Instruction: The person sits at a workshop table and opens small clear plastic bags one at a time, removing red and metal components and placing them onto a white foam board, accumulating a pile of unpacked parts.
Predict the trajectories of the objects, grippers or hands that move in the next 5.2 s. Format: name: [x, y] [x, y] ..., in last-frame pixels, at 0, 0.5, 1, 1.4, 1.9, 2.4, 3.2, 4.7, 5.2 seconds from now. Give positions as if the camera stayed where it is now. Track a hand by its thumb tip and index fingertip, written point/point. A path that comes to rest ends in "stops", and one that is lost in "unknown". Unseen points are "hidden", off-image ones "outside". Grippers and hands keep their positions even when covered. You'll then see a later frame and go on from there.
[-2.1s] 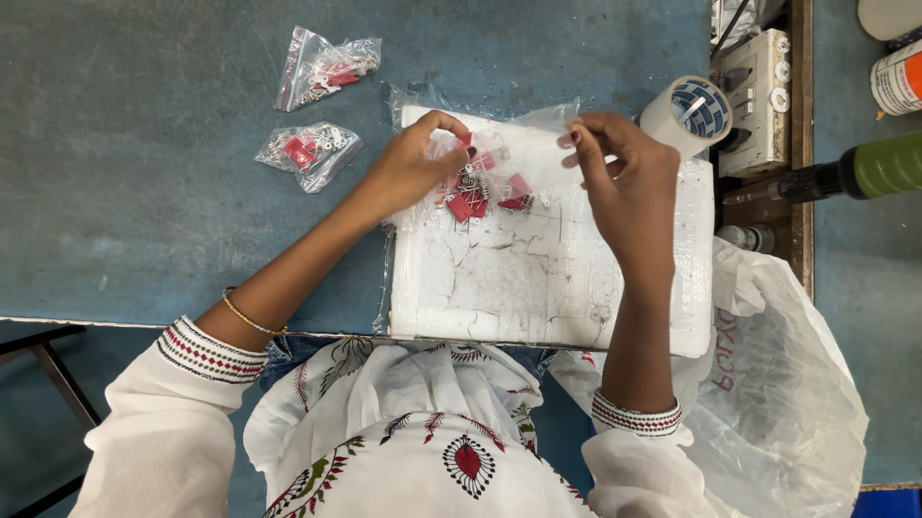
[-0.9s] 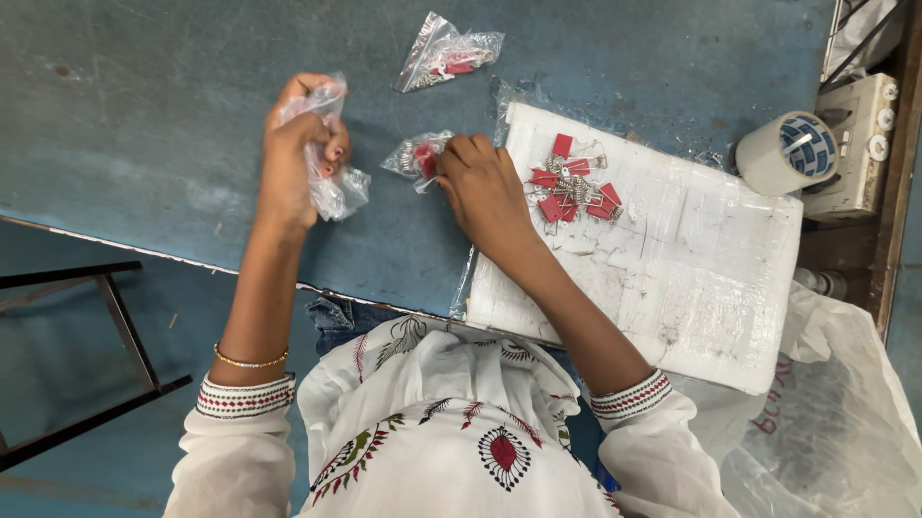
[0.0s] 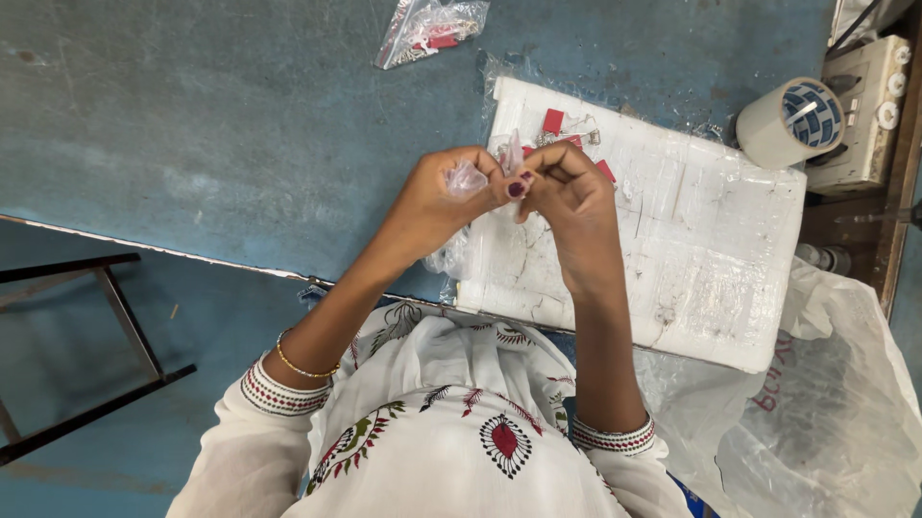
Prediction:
bunch of crumpled empty plastic bags: [458, 209] [429, 219] [416, 230] [436, 235] [436, 249] [445, 257] [426, 282] [473, 239] [550, 194]
small clear zip bag for parts: [510, 161] [473, 172] [463, 188] [464, 197] [471, 216] [478, 218] [474, 244] [530, 226] [602, 200]
left hand: [514, 187]/[499, 194] [471, 181]/[469, 179] [460, 198]/[460, 198] [478, 221]/[476, 222] [463, 229]/[460, 238] [469, 229]/[460, 238] [470, 250]/[457, 266] [497, 236]/[485, 224] [596, 180]/[578, 182]
right hand: [528, 173]/[524, 173] [495, 194]/[483, 170] [478, 215]/[475, 200] [491, 225]/[487, 220] [490, 223]/[479, 236] [492, 217]/[483, 240] [495, 235]/[481, 260] [550, 258]/[558, 202] [633, 220]/[602, 194]

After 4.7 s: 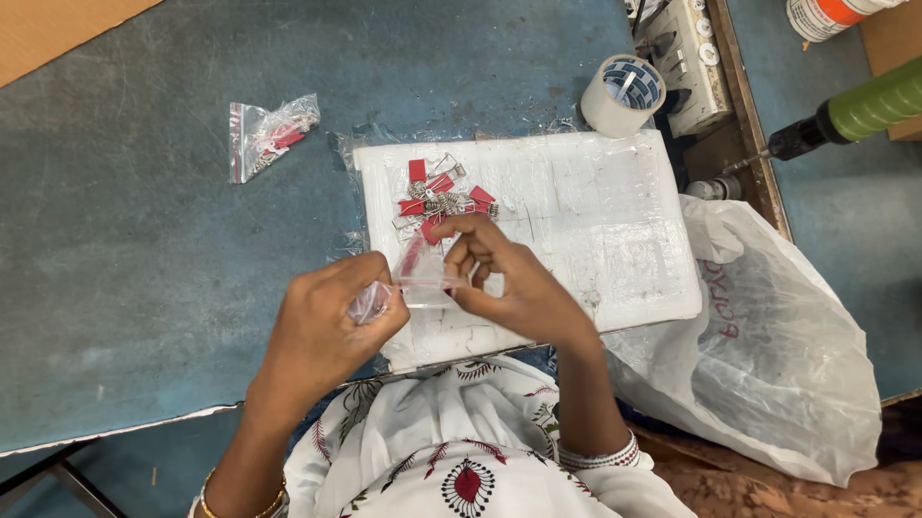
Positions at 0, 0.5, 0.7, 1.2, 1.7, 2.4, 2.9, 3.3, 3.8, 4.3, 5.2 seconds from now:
bunch of crumpled empty plastic bags: [370, 305] [416, 241] [419, 212] [396, 212] [394, 210] [391, 201] [384, 194] [378, 183] [252, 174] [323, 177] [373, 208]
small clear zip bag for parts: [424, 270] [481, 221] [503, 199] [513, 192] [508, 178] [526, 152] [483, 134] [411, 142] hidden hidden hidden
small clear zip bag for parts: [271, 135] [271, 135] [271, 135] [271, 135] [271, 135] [271, 135] [271, 135] [271, 135] [277, 128] [369, 111] [426, 152]
left hand: [392, 292]/[376, 286] [451, 213]/[436, 220] [447, 178]/[439, 194] [423, 168]/[425, 185] [421, 163]/[422, 183] [416, 162]/[419, 176] [417, 144]/[429, 126] [406, 139]/[408, 145] [245, 111]/[203, 90] [357, 145]/[348, 141] [412, 178]/[412, 179]
right hand: [454, 291]/[441, 239] [524, 225]/[490, 212] [561, 192]/[535, 182] [567, 167]/[551, 165] [549, 153]/[550, 154] [576, 138]/[577, 140] [540, 136]/[549, 129] [438, 164]/[447, 155] [494, 158]/[491, 153] [485, 173]/[479, 160] [447, 177]/[481, 125]

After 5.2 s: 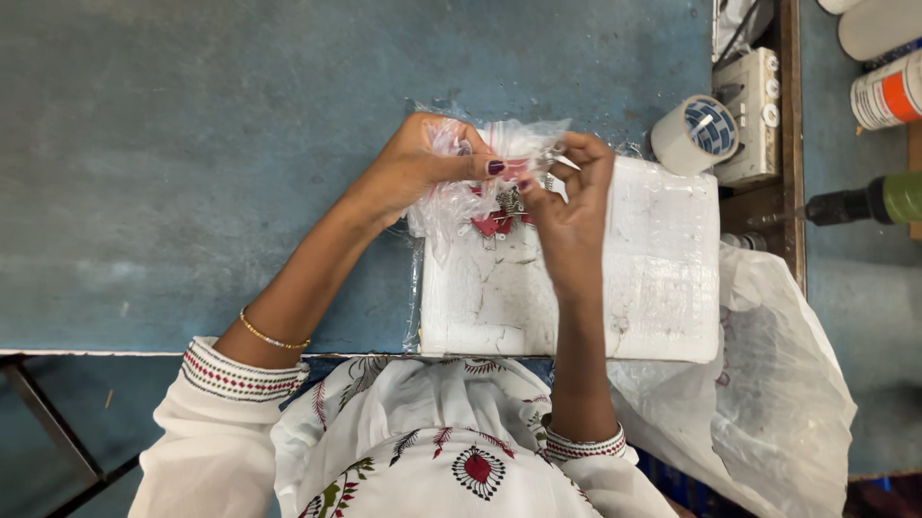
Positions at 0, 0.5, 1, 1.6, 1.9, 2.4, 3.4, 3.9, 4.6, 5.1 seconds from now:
bunch of crumpled empty plastic bags: [442, 190] [444, 195] [447, 205] [446, 223] [438, 221] [457, 173] [421, 194] [423, 197] [424, 204] [422, 207]
small clear zip bag for parts: [521, 150] [512, 137] [497, 180] [501, 200] [503, 196] [504, 193] [568, 186] [567, 176] [582, 170] [588, 180]
left hand: [492, 170]/[486, 170] [488, 165]/[491, 165] [488, 180]/[481, 181] [479, 195]/[471, 193] [483, 192]/[469, 195] [480, 187]/[459, 181] [459, 156]/[446, 170] [456, 160]/[447, 168] stops
right hand: [524, 178]/[568, 134] [493, 179]/[509, 168] [503, 197]/[491, 208] [493, 202]/[496, 205] [538, 185]/[538, 205] [529, 204]/[539, 161] [623, 185]/[610, 165] [616, 150]/[611, 142] [645, 153]/[639, 141] [640, 184]/[648, 153]

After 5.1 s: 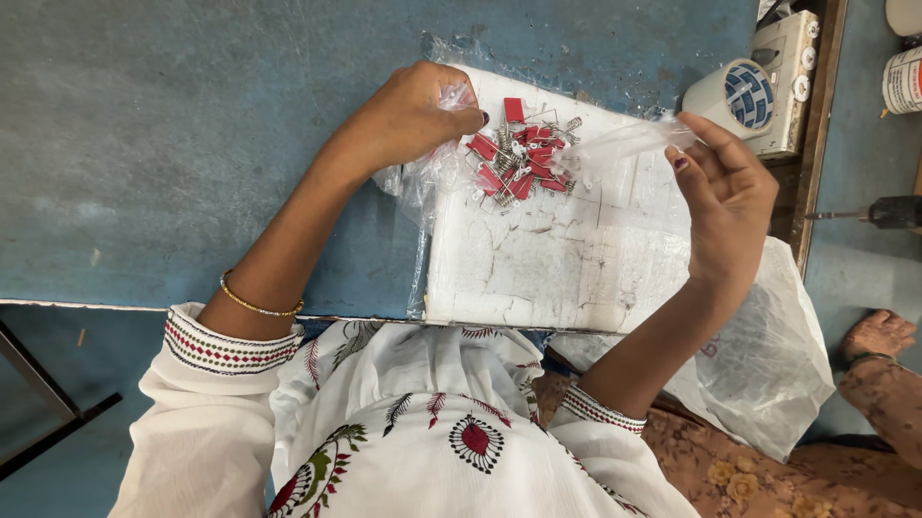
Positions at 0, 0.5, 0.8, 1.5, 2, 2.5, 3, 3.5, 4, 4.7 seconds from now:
bunch of crumpled empty plastic bags: [434, 163] [432, 164] [432, 158] [421, 75] [415, 75] [416, 76] [399, 64] [399, 52] [411, 60] [414, 62]
small clear zip bag for parts: [619, 147] [627, 140] [659, 120] outside hidden hidden hidden hidden hidden hidden
handful of small white plastic pieces: hidden hidden hidden hidden hidden [538, 66] [538, 66] [551, 63] [572, 76] [606, 96]
left hand: [474, 120]/[464, 124] [476, 120]/[466, 122] [480, 110]/[468, 115] [434, 3]/[443, 13] outside/[428, 13] outside/[433, 10] outside outside outside outside
right hand: [673, 155]/[686, 121] [692, 144]/[698, 134] [740, 133]/[738, 134] [500, 169]/[521, 102] [493, 194]/[513, 133] [497, 205]/[514, 145] [559, 149]/[565, 115] [545, 64]/[539, 51] [529, 129]/[540, 109] [632, 86]/[627, 86]

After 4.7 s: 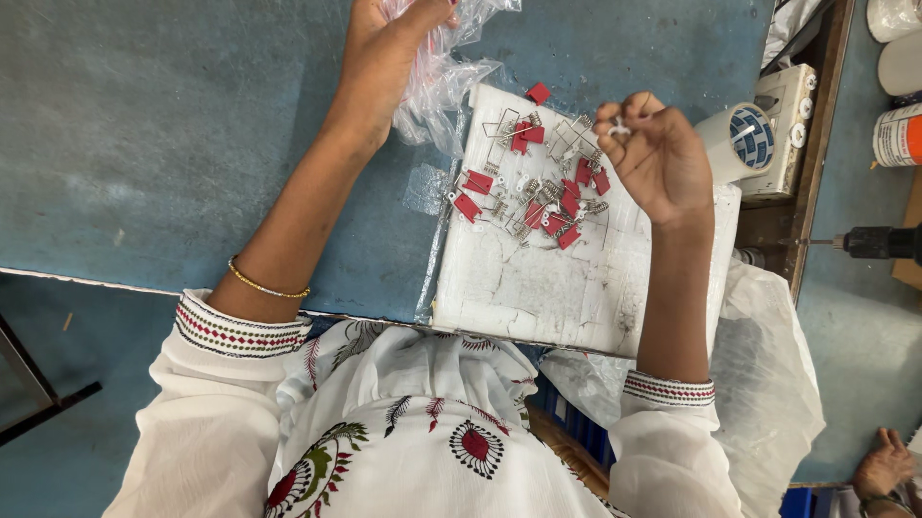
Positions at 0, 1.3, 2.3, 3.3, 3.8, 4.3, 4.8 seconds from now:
bunch of crumpled empty plastic bags: [439, 79] [448, 79] hidden [457, 50] [454, 48] [461, 43] [465, 45]
handful of small white plastic pieces: [618, 127] hidden [605, 159] [602, 170] [602, 159] [507, 163] [524, 173]
left hand: [442, 2]/[445, 9] [454, 43]/[451, 26] unknown
right hand: [642, 119]/[638, 118] [611, 139]/[605, 143] [575, 171]/[574, 150] [591, 169]/[592, 158] [627, 155]/[612, 142] [482, 180]/[482, 160] [511, 170]/[507, 162]

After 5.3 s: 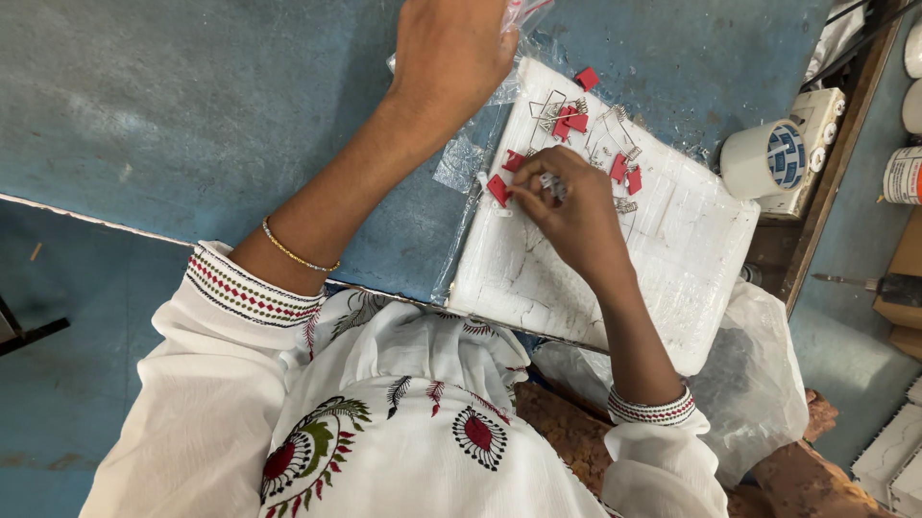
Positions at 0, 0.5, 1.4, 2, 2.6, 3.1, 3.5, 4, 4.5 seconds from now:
bunch of crumpled empty plastic bags: [521, 22] [521, 22] [526, 28] [535, 46] [549, 71] [542, 93] [536, 115] stops
handful of small white plastic pieces: [552, 184] [505, 193] [539, 212] [543, 218] [599, 125] [601, 93] [583, 90] [594, 80] [621, 59]
left hand: [515, 34]/[500, 11] [515, 27]/[502, 13] [517, 41]/[508, 13] [515, 55]/[527, 32] [552, 79]/[546, 43] [569, 67]/[557, 31] [567, 75]/[566, 45] [572, 70]/[571, 55] [579, 62]/[580, 49]
right hand: [512, 196]/[519, 183] [467, 191]/[464, 167] [500, 213]/[494, 194] [508, 226]/[511, 207] [636, 101]/[602, 109] [657, 66]/[623, 76] [614, 104]/[571, 56] [585, 86]/[582, 57] [601, 61]/[597, 46]

